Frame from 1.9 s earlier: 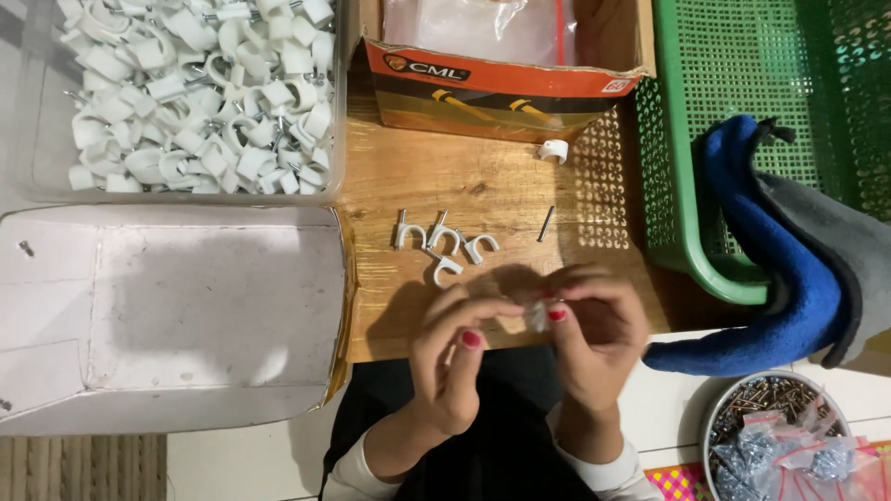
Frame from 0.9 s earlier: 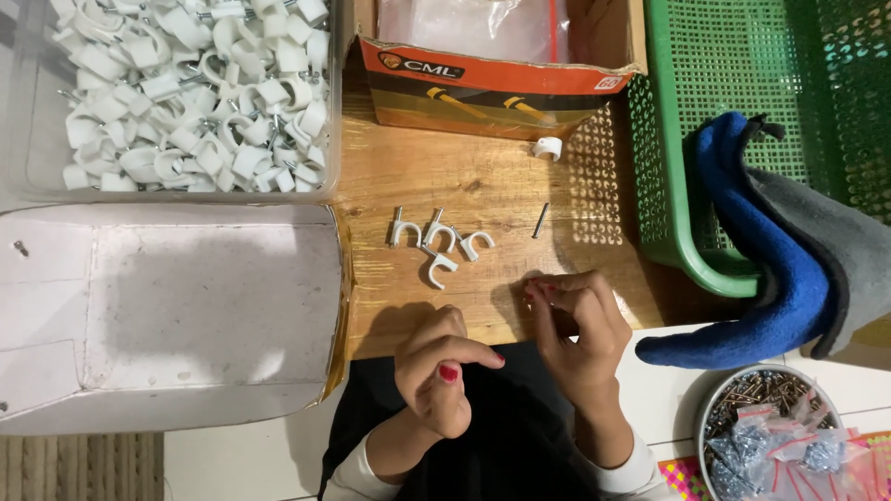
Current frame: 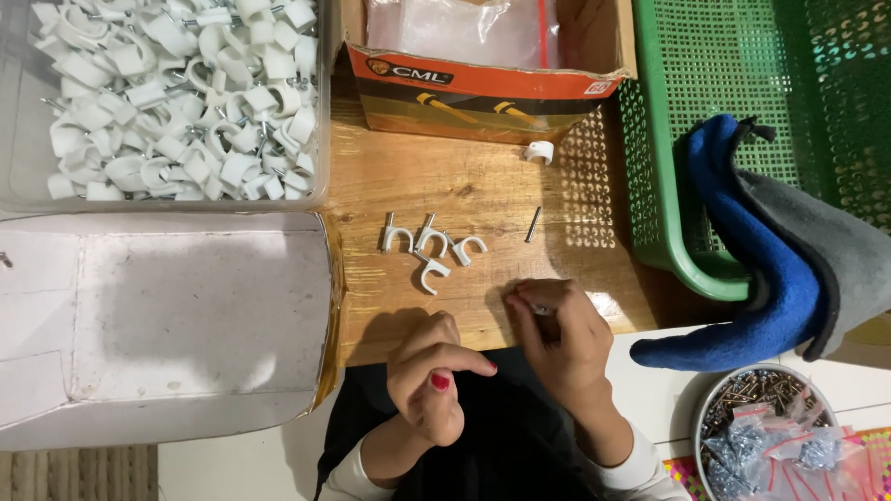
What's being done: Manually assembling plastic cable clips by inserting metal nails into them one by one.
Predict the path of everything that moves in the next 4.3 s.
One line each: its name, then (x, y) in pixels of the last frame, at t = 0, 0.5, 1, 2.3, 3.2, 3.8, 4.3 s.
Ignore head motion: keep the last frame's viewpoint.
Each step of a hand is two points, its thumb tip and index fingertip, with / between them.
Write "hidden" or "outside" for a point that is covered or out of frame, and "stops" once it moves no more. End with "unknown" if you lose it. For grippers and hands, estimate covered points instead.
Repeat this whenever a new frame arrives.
white plastic cable clip: (543, 309) (538, 309) (516, 288) (494, 227) stops
white plastic cable clip: (539, 152) (539, 152) (539, 152) (518, 297) (508, 338) stops
left hand: (448, 372)/(490, 375) (451, 374)/(492, 372) (451, 374)/(492, 374) (503, 327)/(494, 286) (500, 335)/(505, 309) (516, 339)/(513, 317) (507, 338)/(512, 310)
right hand: (513, 297)/(527, 297) (485, 311)/(519, 266) (494, 319)/(512, 281) (527, 330)/(494, 318) (528, 248)/(520, 230) (541, 248)/(535, 238) (544, 296)/(542, 286)

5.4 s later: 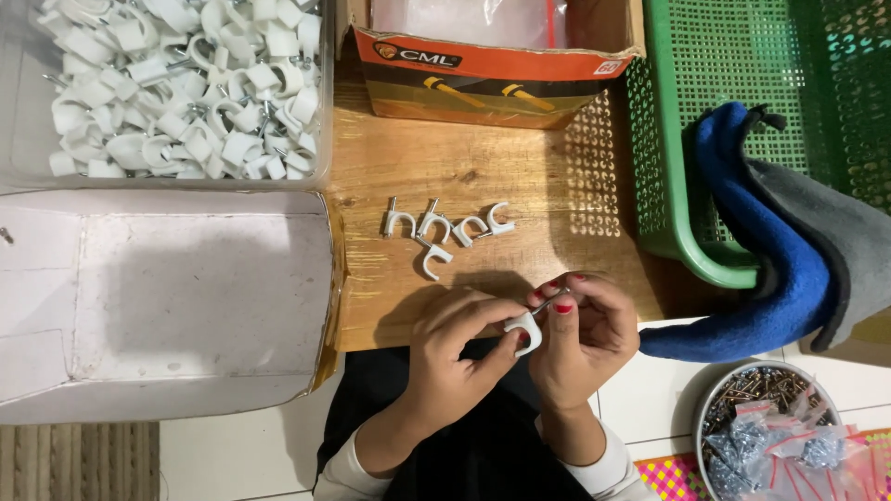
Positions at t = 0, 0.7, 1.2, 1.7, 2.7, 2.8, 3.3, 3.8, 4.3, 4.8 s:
white plastic cable clip: (525, 333) (521, 335) (520, 333) (522, 331) (528, 239) (531, 224) hidden hidden hidden hidden
metal nail: (548, 301) (535, 316) hidden hidden hidden hidden hidden hidden hidden hidden
left hand: (520, 334)/(523, 311) (524, 336)/(517, 318) (518, 337)/(515, 320) (524, 333)/(518, 318) (492, 340)/(496, 317) (492, 369)/(499, 357) (281, 385)/(265, 396) (224, 96)/(220, 80) (285, 111)/(256, 23) (246, 255)/(178, 164)
right hand: (561, 298)/(574, 286) (541, 320)/(557, 314) (531, 313)/(546, 318) (531, 316)/(545, 322) (530, 236)/(533, 218) (531, 222)/(531, 210) (432, 218)/(435, 152) (339, 98)/(306, 64) (334, 112)/(300, 72) (267, 235)/(231, 196)

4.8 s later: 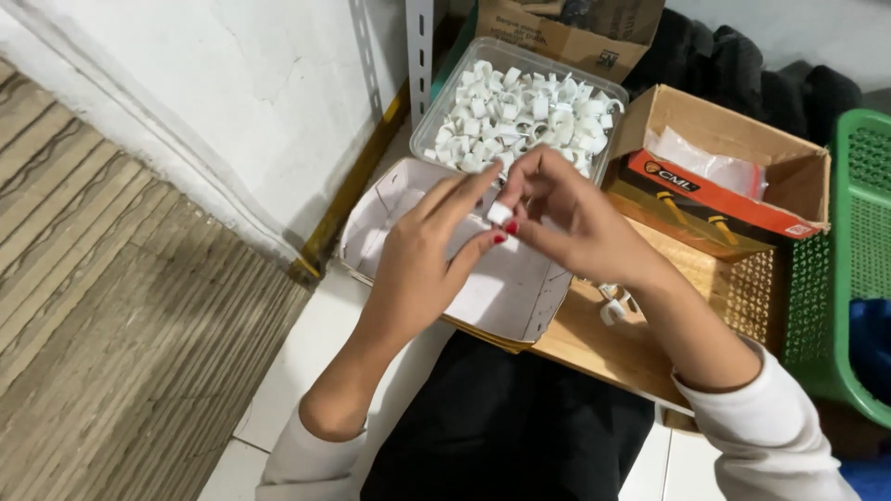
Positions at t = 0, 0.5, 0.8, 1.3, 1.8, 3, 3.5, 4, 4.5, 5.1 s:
white plastic cable clip: (498, 214) (446, 249) (425, 256) (432, 266) (438, 262) (435, 262) (434, 261) (432, 263) (436, 263) (440, 267)
left hand: (501, 238)/(501, 161) (442, 273)/(439, 239) (429, 270)/(422, 254) (446, 274)/(433, 266) (445, 275)/(439, 265) (442, 274)/(440, 266) (443, 272)/(439, 265) (442, 271)/(437, 267) (446, 273)/(439, 265) (448, 276)/(444, 266)
right hand: (508, 230)/(507, 193) (473, 273)/(464, 211) (446, 255)/(448, 287) (453, 267)/(474, 284) (457, 256)/(474, 278) (459, 259)/(475, 283) (454, 265)/(464, 274) (458, 258)/(470, 283) (456, 266)/(462, 278) (460, 265)/(467, 293)

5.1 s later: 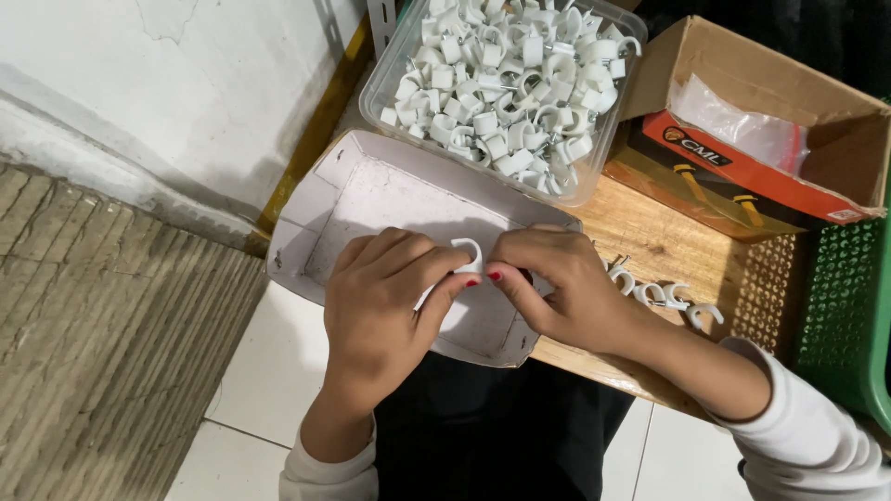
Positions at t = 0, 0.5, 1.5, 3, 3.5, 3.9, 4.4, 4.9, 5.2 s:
right hand: (491, 258)/(492, 290) (481, 263)/(481, 270) (484, 270)/(494, 260) (498, 274)/(498, 271) (498, 264)/(503, 283) (501, 275)/(496, 269) (493, 279)/(493, 284) (497, 270)/(499, 279) (500, 280)/(497, 275)

